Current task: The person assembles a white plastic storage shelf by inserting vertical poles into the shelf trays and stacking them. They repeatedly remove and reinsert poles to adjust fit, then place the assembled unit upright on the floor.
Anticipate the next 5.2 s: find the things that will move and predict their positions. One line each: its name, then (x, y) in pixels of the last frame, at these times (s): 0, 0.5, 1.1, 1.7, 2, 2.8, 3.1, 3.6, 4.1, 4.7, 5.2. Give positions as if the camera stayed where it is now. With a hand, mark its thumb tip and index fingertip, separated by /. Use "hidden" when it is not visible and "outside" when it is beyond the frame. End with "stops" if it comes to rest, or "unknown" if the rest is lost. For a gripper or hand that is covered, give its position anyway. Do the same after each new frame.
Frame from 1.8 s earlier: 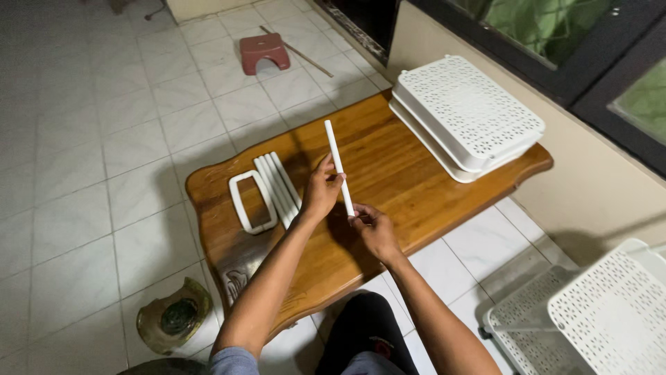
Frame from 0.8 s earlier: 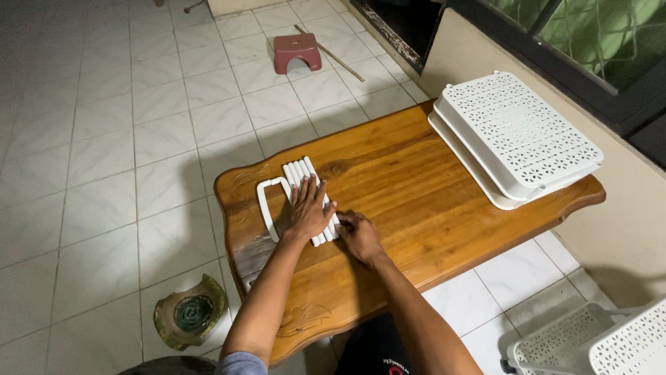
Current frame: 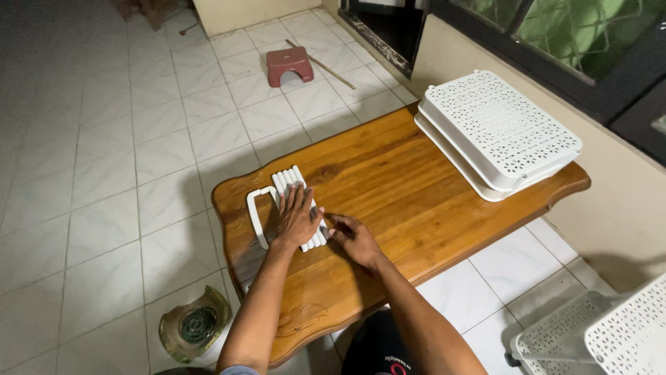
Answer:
left hand: (321, 209)/(309, 187) (427, 242)/(426, 216) outside outside outside outside outside outside outside outside outside
right hand: (331, 232)/(332, 217) (458, 253)/(462, 235) outside outside outside outside outside outside outside outside outside

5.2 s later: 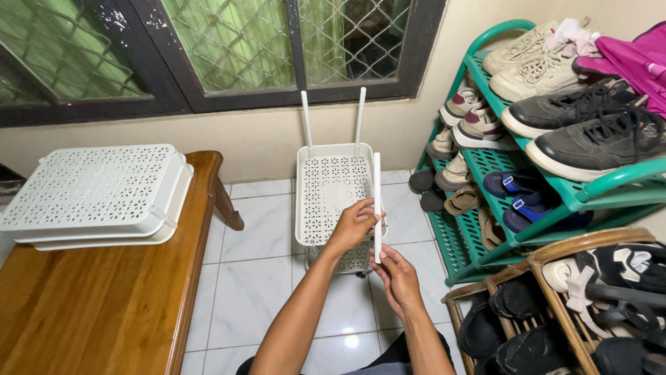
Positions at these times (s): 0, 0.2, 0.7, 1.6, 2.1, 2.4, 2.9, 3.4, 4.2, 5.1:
white plastic pole: (377, 207) (376, 208) (342, 206) (114, 298) outside outside outside outside outside hidden
left hand: (378, 217)/(379, 203) (377, 219)/(377, 204) (344, 216)/(343, 201) (133, 312)/(97, 303) outside outside outside outside (164, 300)/(153, 289) (313, 248)/(314, 239)
right hand: (383, 255)/(377, 246) (379, 256)/(377, 247) (349, 252)/(345, 243) (151, 342)/(144, 333) outside outside outside outside (196, 291)/(186, 275) (361, 248)/(364, 233)

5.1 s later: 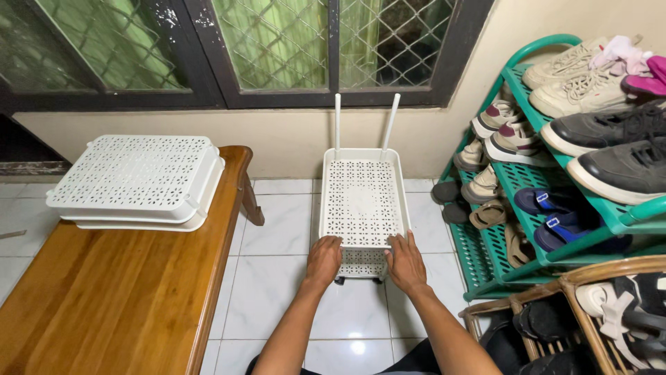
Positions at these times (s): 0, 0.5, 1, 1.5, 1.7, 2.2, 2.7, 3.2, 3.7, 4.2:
left hand: (339, 248)/(340, 239) (341, 251)/(341, 240) (344, 252)/(345, 243) (310, 233)/(313, 227) (317, 236)/(320, 228) (370, 262)/(363, 257) (337, 265)/(335, 259) (303, 251)/(304, 243) (338, 252)/(337, 250) (334, 251)/(332, 250)
right hand: (386, 252)/(391, 238) (394, 249)/(401, 234) (393, 251)/(397, 243) (354, 268)/(360, 250) (365, 263)/(363, 246) (385, 235)/(387, 222) (368, 250)/(373, 236) (344, 267)/(348, 245) (404, 253)/(408, 243) (399, 253)/(402, 246)

